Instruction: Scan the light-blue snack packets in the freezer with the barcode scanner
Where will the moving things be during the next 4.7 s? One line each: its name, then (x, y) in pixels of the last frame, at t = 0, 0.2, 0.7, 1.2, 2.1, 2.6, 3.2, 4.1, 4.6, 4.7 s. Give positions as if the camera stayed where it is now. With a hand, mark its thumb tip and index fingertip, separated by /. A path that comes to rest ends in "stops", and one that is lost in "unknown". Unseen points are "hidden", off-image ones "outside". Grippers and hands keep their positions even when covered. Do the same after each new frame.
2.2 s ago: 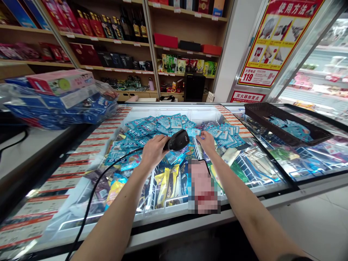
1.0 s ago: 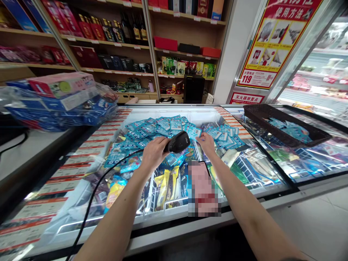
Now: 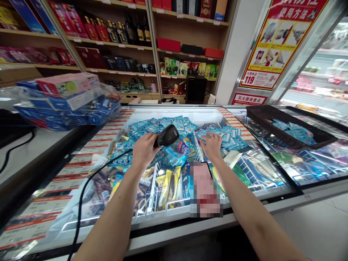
black corded barcode scanner: (167, 136) (166, 136) (165, 136) (163, 136) (167, 138) (172, 141) (177, 143) (182, 145) stops
light-blue snack packet: (203, 134) (207, 135) (214, 135) hidden hidden hidden hidden hidden hidden hidden
light-blue snack packet: hidden hidden hidden (190, 129) (196, 136) stops
left hand: (160, 145)/(160, 137) (159, 145)/(160, 137) (158, 145)/(158, 137) (156, 145)/(156, 137) (160, 146)/(160, 138) (164, 148)/(166, 140) (169, 151)/(172, 141) (173, 152)/(176, 143) stops
right hand: (203, 140)/(202, 137) (207, 139)/(205, 137) (212, 138)/(213, 136) (198, 140)/(193, 131) (194, 139)/(203, 132) (197, 143)/(204, 138) (205, 138)/(205, 134) (206, 138)/(204, 133) (206, 138)/(204, 133) (207, 138)/(207, 130)

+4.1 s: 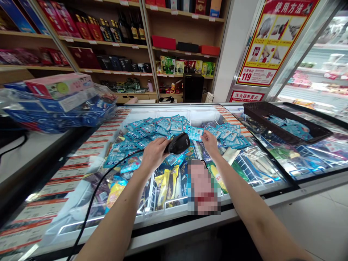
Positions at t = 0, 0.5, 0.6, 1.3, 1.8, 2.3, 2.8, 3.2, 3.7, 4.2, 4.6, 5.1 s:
black corded barcode scanner: (178, 144) (178, 144) (177, 143) (167, 139) (162, 136) (157, 135) (156, 135) (159, 136) (164, 138) (170, 142) (173, 143) (174, 143)
light-blue snack packet: (195, 134) (195, 134) (195, 134) (214, 135) (217, 134) hidden hidden hidden hidden hidden hidden hidden
light-blue snack packet: hidden hidden hidden hidden hidden (182, 138) (179, 137) (183, 138) (189, 136) (191, 133) stops
left hand: (169, 152)/(172, 142) (169, 152)/(172, 142) (168, 151)/(171, 141) (161, 147)/(162, 139) (155, 146)/(156, 137) (151, 145)/(151, 136) (149, 145)/(150, 137) (152, 145)/(152, 137) (156, 147)/(157, 138) (162, 150)/(165, 141) (165, 151)/(168, 141) (166, 151)/(169, 141)
right hand: (203, 136)/(201, 132) (202, 136)/(201, 131) (203, 136)/(204, 128) (214, 137)/(217, 138) (212, 138)/(214, 135) (186, 142)/(185, 133) (180, 141)/(179, 135) (187, 140)/(189, 140) (190, 141)/(195, 134) (200, 134)/(201, 126) (198, 135)/(198, 130) (198, 135)/(198, 131)

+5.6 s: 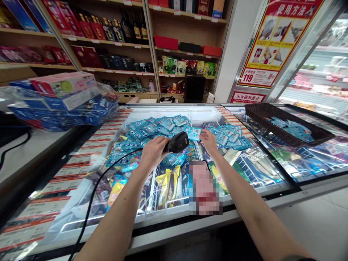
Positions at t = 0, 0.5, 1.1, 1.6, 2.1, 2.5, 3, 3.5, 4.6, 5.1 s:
black corded barcode scanner: (177, 143) (176, 143) (172, 142) (169, 139) (157, 140) (158, 143) (159, 143) (161, 143) (169, 144) (170, 145)
light-blue snack packet: (193, 134) (194, 134) (216, 138) (220, 137) hidden hidden hidden hidden hidden hidden
light-blue snack packet: hidden hidden hidden hidden hidden (178, 132) (182, 134) (182, 136) (190, 130) (188, 131)
left hand: (168, 151)/(171, 141) (168, 150)/(170, 140) (165, 149)/(167, 140) (161, 147)/(163, 138) (149, 148)/(150, 140) (150, 150)/(152, 142) (151, 150)/(153, 142) (153, 151)/(155, 142) (160, 152)/(163, 142) (162, 154)/(164, 143)
right hand: (200, 135)/(200, 131) (201, 135)/(203, 126) (221, 139)/(220, 136) (215, 140)/(216, 135) (201, 138)/(200, 132) (185, 142)/(184, 132) (188, 137)/(190, 129) (187, 141)/(188, 131) (195, 134)/(196, 131) (195, 134)/(194, 131)

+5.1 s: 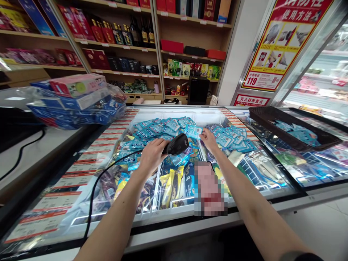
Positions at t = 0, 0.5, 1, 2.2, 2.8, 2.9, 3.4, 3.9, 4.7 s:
black corded barcode scanner: (177, 145) (176, 144) (169, 140) (157, 137) (156, 138) (156, 139) (154, 144) (154, 147) (176, 138)
light-blue snack packet: (194, 132) (194, 132) (202, 132) (214, 135) hidden hidden hidden hidden hidden
light-blue snack packet: hidden hidden hidden hidden hidden hidden (176, 149) (176, 149) (201, 134)
left hand: (168, 153)/(171, 143) (168, 151)/(170, 142) (160, 149)/(163, 139) (150, 146)/(151, 138) (149, 148)/(150, 139) (148, 148)/(149, 139) (147, 153)/(147, 144) (145, 156)/(146, 147) (169, 146)/(170, 138)
right hand: (200, 135)/(199, 132) (200, 135)/(199, 133) (207, 136)/(207, 130) (211, 140)/(211, 138) (201, 142)/(199, 143) (196, 144)/(194, 145) (168, 153)/(177, 154) (176, 153)/(180, 153) (207, 138)/(208, 134)

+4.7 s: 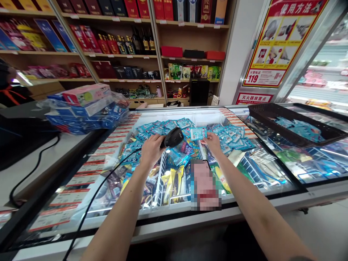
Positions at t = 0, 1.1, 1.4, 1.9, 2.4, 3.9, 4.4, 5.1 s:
black corded barcode scanner: (173, 138) (180, 141) (180, 141) (180, 141) (179, 142) (167, 139) (170, 140) (175, 142)
light-blue snack packet: (198, 133) (199, 132) (199, 132) (205, 132) (213, 133) hidden hidden hidden
light-blue snack packet: hidden hidden hidden hidden hidden (183, 133) (188, 134) (195, 134)
left hand: (166, 146)/(167, 138) (174, 147)/(175, 140) (174, 148)/(175, 140) (173, 148)/(175, 140) (173, 149)/(174, 141) (160, 146)/(162, 138) (163, 147)/(165, 139) (167, 148)/(170, 140)
right hand: (204, 138)/(204, 133) (204, 135)/(206, 133) (205, 135)/(205, 133) (212, 134)/(213, 132) (216, 135)/(218, 130) (181, 135)/(182, 127) (189, 135)/(192, 131) (197, 137)/(203, 124)

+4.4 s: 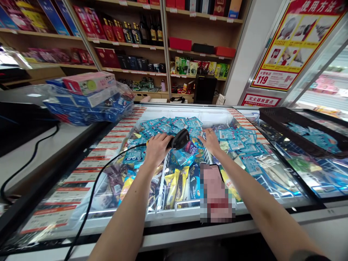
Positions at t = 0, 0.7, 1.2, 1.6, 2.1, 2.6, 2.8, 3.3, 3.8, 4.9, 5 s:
black corded barcode scanner: (179, 139) (185, 142) (190, 143) (190, 143) (190, 144) (190, 144) (190, 144) (189, 143) (187, 140) (181, 139) (181, 138)
light-blue snack packet: (198, 134) (206, 134) (206, 133) (206, 133) (206, 133) (206, 133) (206, 133) (214, 133) (227, 136) hidden hidden
left hand: (171, 146)/(174, 138) (176, 148)/(180, 140) (181, 150)/(184, 141) (181, 150)/(185, 141) (181, 151)/(185, 141) (181, 150)/(185, 141) (181, 150)/(185, 141) (180, 150)/(183, 141) (178, 148)/(182, 139) (173, 146)/(176, 138) (173, 146)/(175, 137)
right hand: (199, 135)/(202, 131) (208, 138)/(215, 125) (210, 136)/(210, 134) (210, 135)/(211, 134) (210, 136)/(212, 135) (210, 136)/(211, 135) (210, 136)/(212, 135) (220, 136)/(219, 132) (228, 137)/(229, 134) (207, 135)/(206, 131) (203, 135)/(204, 128)

